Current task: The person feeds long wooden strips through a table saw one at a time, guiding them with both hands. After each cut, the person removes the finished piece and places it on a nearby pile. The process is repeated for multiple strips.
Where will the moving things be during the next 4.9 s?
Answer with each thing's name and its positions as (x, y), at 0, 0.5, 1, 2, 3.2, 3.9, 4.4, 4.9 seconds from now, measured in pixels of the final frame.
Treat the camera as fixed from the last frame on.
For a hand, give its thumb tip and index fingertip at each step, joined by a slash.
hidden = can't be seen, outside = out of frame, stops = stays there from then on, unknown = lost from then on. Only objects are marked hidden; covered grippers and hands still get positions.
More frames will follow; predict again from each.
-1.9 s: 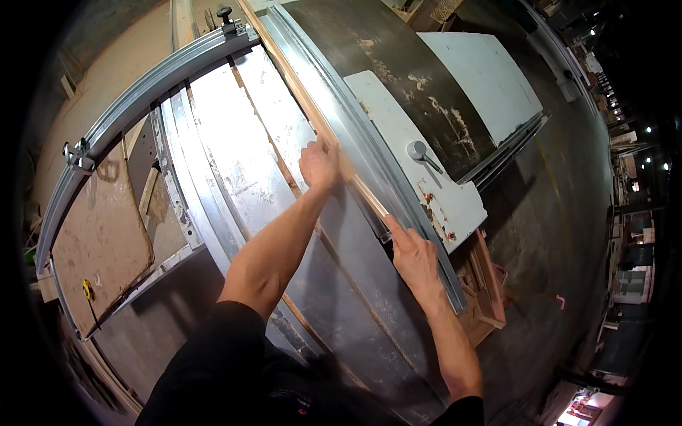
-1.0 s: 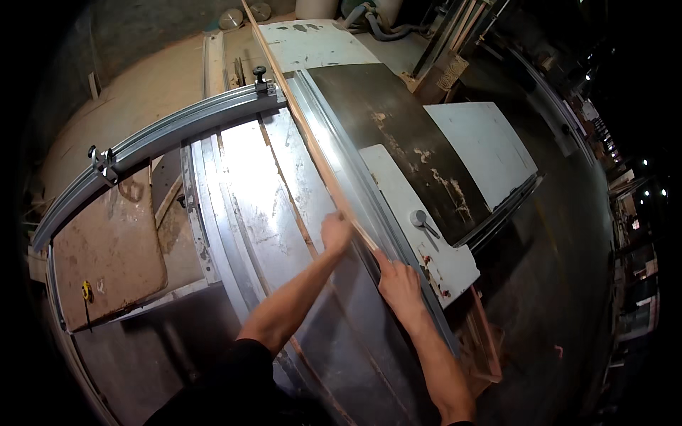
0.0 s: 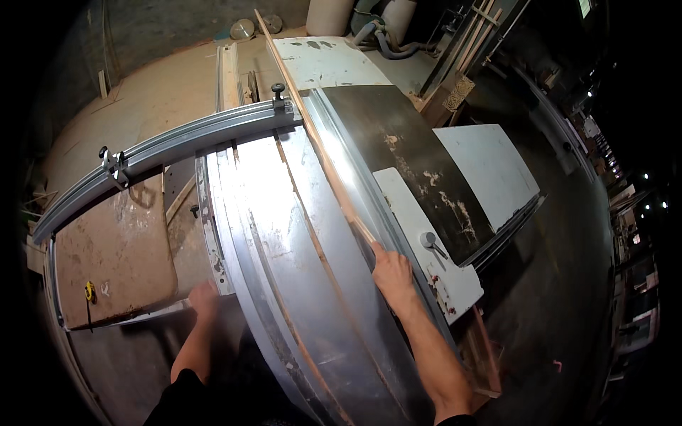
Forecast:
long grooved wooden strip: (303, 112) (288, 100) (279, 95) (265, 83) (203, 62) (92, 61) stops
short wooden push stick: (368, 236) (361, 221) (355, 209) (348, 193) (335, 134) (329, 115) (317, 286) (305, 292)
saw's sliding table with crosscut fence: (293, 245) (290, 238) (283, 233) (277, 220) (250, 212) (253, 218) (264, 239) (254, 206)
left hand: (210, 280)/(210, 289) (212, 280)/(211, 289) (212, 278)/(212, 287) (210, 274)/(211, 283) (218, 272)/(218, 280) (224, 271)/(223, 277) (228, 277)/(227, 278) (228, 265)/(226, 268)
right hand: (384, 260)/(379, 245) (372, 239)/(369, 230) (364, 222)/(363, 218) (356, 200)/(352, 197) (328, 130)/(330, 131) (288, 128)/(296, 112) (285, 316)/(292, 298) (262, 166)/(266, 145)

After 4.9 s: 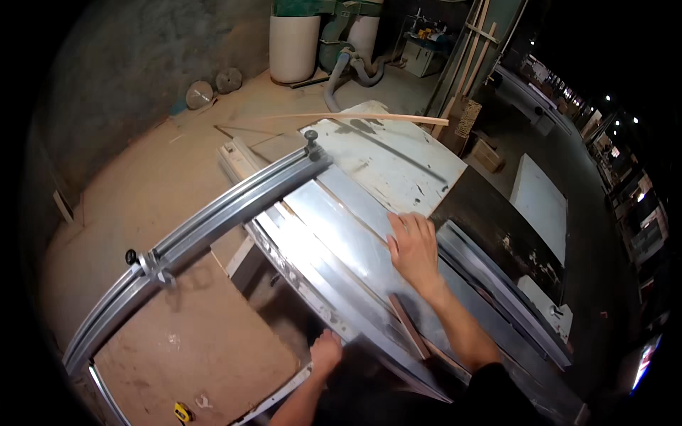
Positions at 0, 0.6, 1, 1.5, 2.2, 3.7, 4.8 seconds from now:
long grooved wooden strip: (357, 116) (359, 128) (403, 122) (444, 227) (582, 405) hidden hidden
saw's sliding table with crosscut fence: (373, 277) (359, 261) (375, 270) (415, 296) stops
left hand: (337, 336)/(332, 339) (334, 341)/(331, 344) (330, 334)/(328, 335) (409, 204)/(428, 206) (557, 401)/(566, 406) outside unknown
right hand: (395, 241)/(397, 220) (436, 150)/(444, 146) (509, 145)/(515, 137) (604, 344)/(618, 331) outside unknown

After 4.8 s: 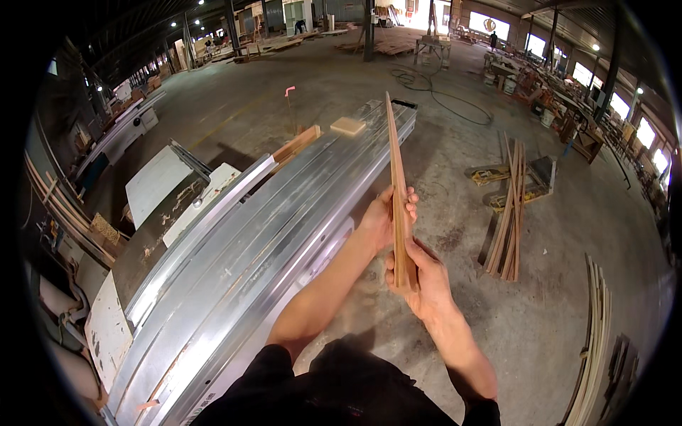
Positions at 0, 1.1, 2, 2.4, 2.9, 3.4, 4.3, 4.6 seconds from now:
long grooved wooden strip: (397, 181) (404, 179) (423, 242) (430, 222) (441, 187) (488, 181) (514, 187) (514, 192)
left hand: (394, 185)/(409, 191) (404, 174)/(421, 180) (422, 246)/(430, 253) (431, 223)/(441, 227) (446, 216)/(454, 220) (488, 230)/(487, 237) (504, 229)/(503, 233) (503, 229)/(494, 232)
right hand: (411, 239)/(396, 239) (429, 223)/(409, 228) outside (409, 417)/(418, 424) (403, 391)/(407, 399) (452, 366)/(457, 373) (507, 280)/(510, 285) (496, 253)/(497, 260)

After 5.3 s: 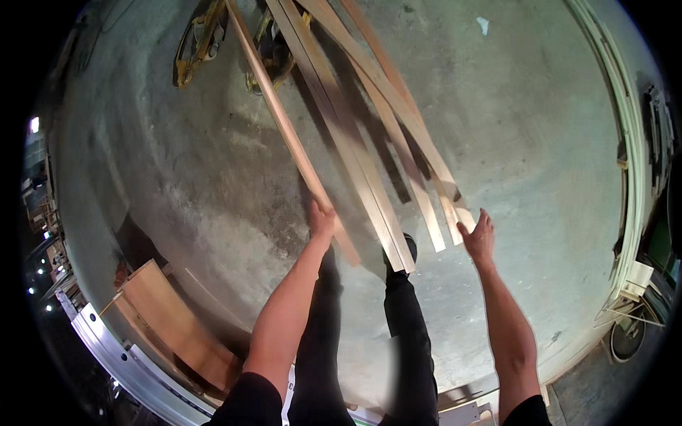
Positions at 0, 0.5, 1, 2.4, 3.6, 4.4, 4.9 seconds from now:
long grooved wooden strip: (286, 128) (265, 119) (286, 21) hidden hidden hidden hidden
long flat wooden strip: (392, 96) (373, 96) (360, 198) hidden outside outside outside
saw's sliding table with crosscut fence: (128, 367) (128, 367) (128, 367) (128, 367) (128, 367) outside (244, 416)
left hand: (333, 211)/(313, 198) (314, 205)/(296, 201) (312, 164)/(351, 164) unknown
right hand: (461, 226)/(482, 210) (468, 279)/(477, 273) outside outside unknown

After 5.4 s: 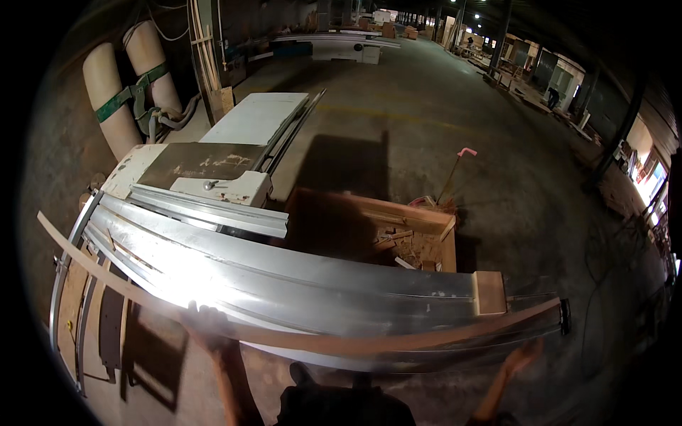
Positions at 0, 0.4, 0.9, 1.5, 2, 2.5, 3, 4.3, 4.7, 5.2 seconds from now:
long flat wooden strip: (261, 335) (251, 335) (189, 310) (179, 283) (169, 269) (166, 267) (167, 266) (162, 235) (177, 236) (180, 237)
saw's sliding table with crosscut fence: (293, 298) (242, 279) (242, 279) (242, 279) (242, 279) (232, 285) (220, 288) (191, 276) stops
left hand: (178, 312)/(192, 300) (187, 311)/(203, 304) (187, 308)/(209, 303) (165, 302)/(163, 298) (142, 267)/(136, 263) (126, 292)/(119, 287) (125, 295)/(122, 293) (143, 220)/(140, 218) (150, 221)/(143, 220) (151, 223)/(144, 222)
right hand: (528, 341)/(538, 337) (367, 350)/(376, 307) (285, 357)/(289, 323) (272, 336)/(273, 316) (240, 322)/(242, 305) (233, 324)/(228, 305) (226, 314)/(222, 293) (255, 296)/(269, 294) (268, 284)/(282, 278) (269, 282)/(279, 271)

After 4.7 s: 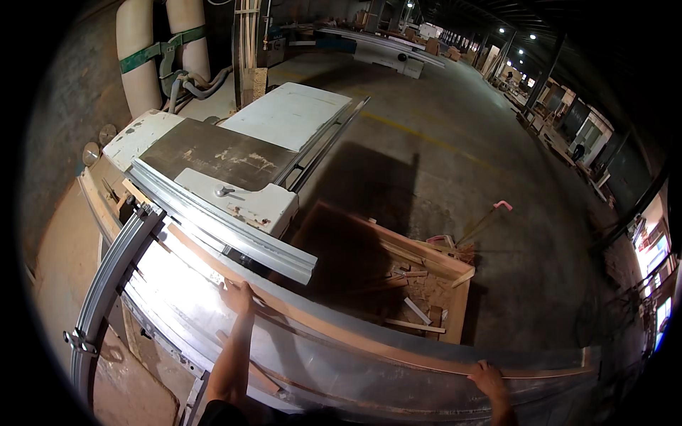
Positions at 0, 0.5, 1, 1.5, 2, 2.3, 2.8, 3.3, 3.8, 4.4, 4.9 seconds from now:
long flat wooden strip: (325, 328) (327, 328) (331, 314) (310, 300) (310, 303) (303, 297) (293, 288) (284, 279) (283, 276) (313, 294) (314, 297)
left hand: (245, 285)/(225, 278) (243, 286)/(226, 281) (246, 273)/(231, 268) (238, 259)/(223, 254) (226, 252)/(212, 246) (225, 250)/(212, 245) (224, 249)/(210, 244) (222, 243)/(211, 240) (212, 243)/(208, 240) (242, 262)/(229, 260) (227, 258)/(217, 253)
right hand: (469, 379)/(477, 370) (463, 375)/(470, 363) (466, 362)/(471, 352) (458, 354)/(465, 346) (452, 362)/(457, 349) (444, 355)/(449, 339) (436, 343)/(442, 339) (427, 334)/(433, 334) (418, 334)/(423, 334) (405, 326)/(415, 330) (419, 329)/(430, 330)

